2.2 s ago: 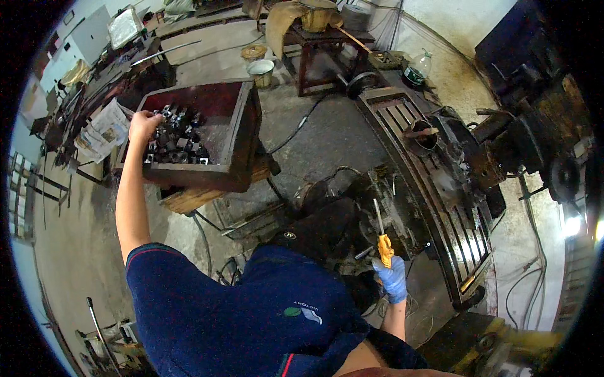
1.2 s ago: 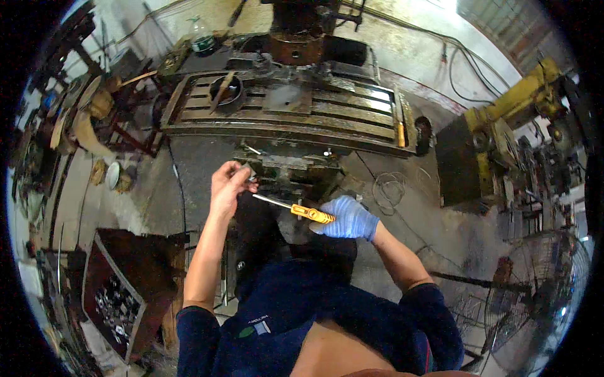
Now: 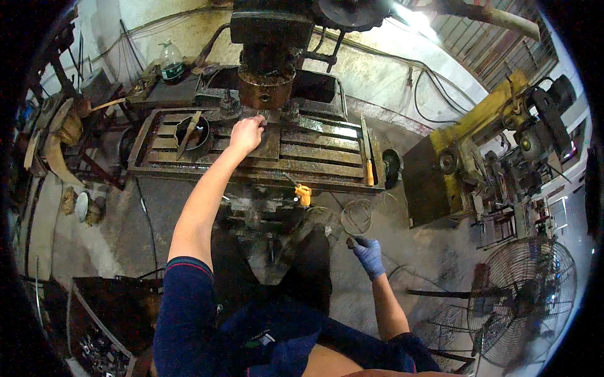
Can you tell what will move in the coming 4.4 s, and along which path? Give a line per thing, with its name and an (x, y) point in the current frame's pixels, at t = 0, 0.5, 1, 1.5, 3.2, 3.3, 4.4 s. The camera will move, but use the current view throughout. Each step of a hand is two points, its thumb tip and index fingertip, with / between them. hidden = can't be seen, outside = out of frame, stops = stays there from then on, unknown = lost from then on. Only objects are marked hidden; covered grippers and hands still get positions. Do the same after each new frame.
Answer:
small metal block: (261, 122) (258, 119) (262, 120) (259, 119) (87, 334) (87, 334) hidden
small metal block: hidden hidden hidden hidden (90, 334) (90, 334) (232, 158)
long machine feed lever: (477, 13) (477, 13) (452, 73) (433, 91) (419, 97) (419, 98) (475, 46)
left hand: (262, 129)/(261, 122) (258, 123)/(249, 118) (261, 123)/(252, 116) (259, 124)/(251, 121) (92, 339)/(84, 338) (93, 341)/(86, 338) (225, 157)/(227, 147)
right hand: (349, 241)/(350, 239) (481, 96)/(481, 79) (517, 130)/(499, 113) (483, 150)/(463, 146) (458, 138)/(449, 121) (457, 138)/(450, 121) (399, 179)/(399, 169)

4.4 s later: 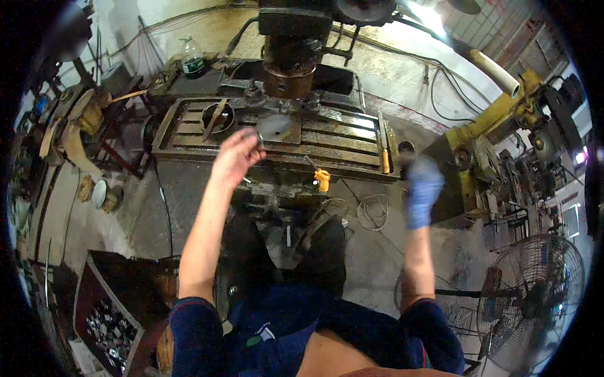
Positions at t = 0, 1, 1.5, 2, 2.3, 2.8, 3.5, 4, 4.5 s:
yellow air blow gun: (321, 176) (387, 163) (301, 135) (310, 163) (309, 229) (324, 167) (323, 176) stops
small metal block: (257, 140) (235, 202) (239, 229) (244, 222) (264, 211) (258, 205) (282, 116) (285, 109) (290, 108)
long machine feed lever: (467, 52) (467, 52) (467, 52) (467, 52) (467, 52) (467, 52) (467, 52) (467, 52) (458, 34)
left hand: (250, 138)/(252, 130) (241, 208)/(238, 199) (240, 229)/(237, 227) (247, 221)/(246, 221) (265, 205)/(260, 208) (258, 202)/(253, 202) (280, 122)/(281, 114) (285, 114)/(278, 106) (284, 113)/(273, 108)
right hand: (412, 164)/(412, 156) (375, 171)/(373, 173) (305, 149)/(320, 148) (313, 182)/(330, 182) (318, 245)/(332, 239) (313, 174)/(320, 173) (372, 225)/(373, 226) (411, 194)/(413, 191) (535, 76)/(525, 58)

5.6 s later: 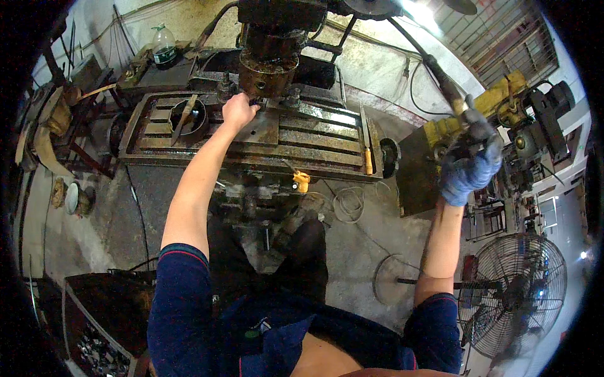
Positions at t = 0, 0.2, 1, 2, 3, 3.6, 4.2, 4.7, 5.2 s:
wooden-handled brush: (184, 118) (184, 118) (180, 118) (242, 108) (249, 121) (252, 117) (254, 106) (192, 116) (185, 115)
long machine feed lever: (442, 78) (440, 78) (439, 79) (436, 86) (420, 89) (437, 80) hidden hidden (484, 31)
left hand: (256, 107)/(243, 106) (257, 109)/(246, 106) (179, 137)/(173, 120) (234, 112)/(233, 107) (232, 125)/(235, 122) (232, 122)/(235, 121) (237, 114)/(236, 113) (186, 122)/(185, 118) (181, 135)/(174, 124)
right hand: (494, 141)/(474, 123) (490, 142)/(470, 127) (484, 138)/(467, 125) (480, 149)/(458, 143) (455, 156)/(439, 134) (479, 140)/(467, 117) (544, 108)/(517, 93) (495, 119)/(494, 108) (301, 186)/(303, 182)

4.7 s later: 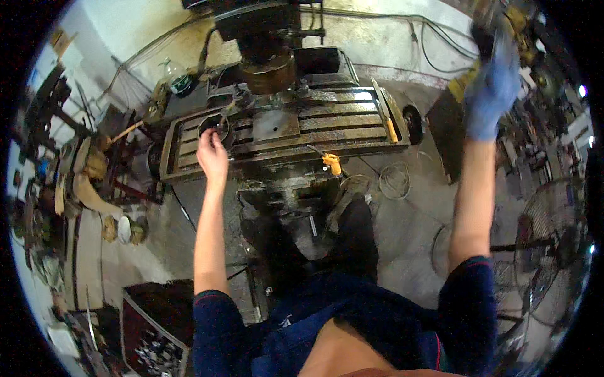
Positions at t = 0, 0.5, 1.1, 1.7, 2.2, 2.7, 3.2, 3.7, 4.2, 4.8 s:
yellow air blow gun: (331, 161) (337, 157) (345, 136) (319, 114) (305, 213) (291, 237) (300, 226) (307, 220) (304, 223) (320, 226)
small metal block: hidden hidden hidden (222, 223) (265, 200) (228, 261) (145, 354) hidden hidden hidden
small metal block: hidden hidden hidden hidden hidden hidden hidden (145, 344) (130, 318) (248, 210)
left hand: (214, 134)/(211, 131) (213, 146)/(204, 138) (219, 232)/(217, 231) (226, 223)/(221, 219) (257, 200)/(260, 189) (221, 268)/(223, 257) (161, 360)/(150, 355) (159, 355)/(155, 352) (129, 332)/(133, 320) (240, 210)/(242, 205)
right hand: (481, 46)/(478, 36) (338, 169)/(340, 165) (345, 162)/(355, 143) (320, 135)/(339, 132) (319, 227)/(332, 217) (311, 246)/(313, 234) (317, 240)/(320, 229) (321, 235)/(324, 225) (321, 241)/(317, 225) (338, 241)/(343, 228)

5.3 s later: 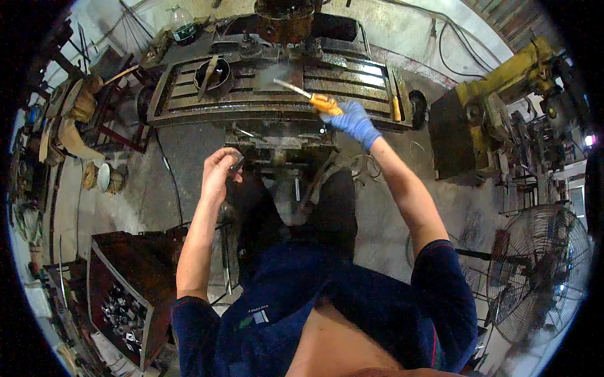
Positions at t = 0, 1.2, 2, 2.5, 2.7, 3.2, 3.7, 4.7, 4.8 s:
yellow air blow gun: (321, 102) (327, 127) stops
small metal block: (235, 162) (284, 60) (285, 57) (283, 58) (278, 59) (230, 81) (74, 238) hidden hidden
long machine feed lever: hidden hidden outside (443, 6) (440, 6) (438, 10) (443, 29) (447, 24) (448, 22)
left hand: (237, 155)/(240, 152) (285, 66)/(282, 59) (286, 62)/(275, 57) (283, 62)/(271, 57) (279, 63)/(270, 57) (234, 92)/(233, 80) (81, 241)/(76, 230) (120, 311)/(113, 302) (118, 309)/(112, 301)
right hand: (326, 119)/(332, 117) (376, 182)/(378, 179) unknown

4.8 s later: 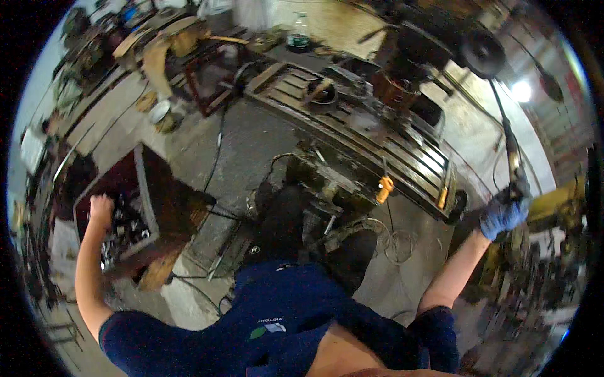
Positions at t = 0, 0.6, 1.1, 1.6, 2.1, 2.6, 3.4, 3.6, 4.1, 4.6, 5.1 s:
yellow air blow gun: (385, 186) (385, 186) (385, 186) (387, 187) (321, 190) (312, 191) (387, 151) (395, 169) (406, 169) (392, 181) (392, 181)
small metal block: hidden (104, 153) (280, 99) (259, 153) (274, 156) (275, 160) (310, 146) (336, 140) (365, 119) (373, 117) (381, 115)
long machine feed lever: (510, 139) (521, 131) (545, 100) stops
left hand: (108, 215)/(108, 205) (107, 143)/(107, 140) (277, 88)/(284, 86) (257, 142)/(263, 143) (269, 148)/(276, 148) (275, 150)/(280, 149) (313, 142)/(311, 145) (337, 137)/(333, 140) (367, 124)/(362, 118) (369, 121)/(371, 116) (376, 117)/(372, 108)
right hand: (517, 184)/(515, 178) (543, 177)/(538, 164) (505, 188)/(510, 183) (376, 193)/(380, 196) (324, 208)/(342, 209) (313, 211)/(329, 216) (383, 166)/(392, 172) (386, 190)/(396, 198) (395, 181)/(398, 178) (394, 206)/(399, 208) (477, 191)/(478, 190)

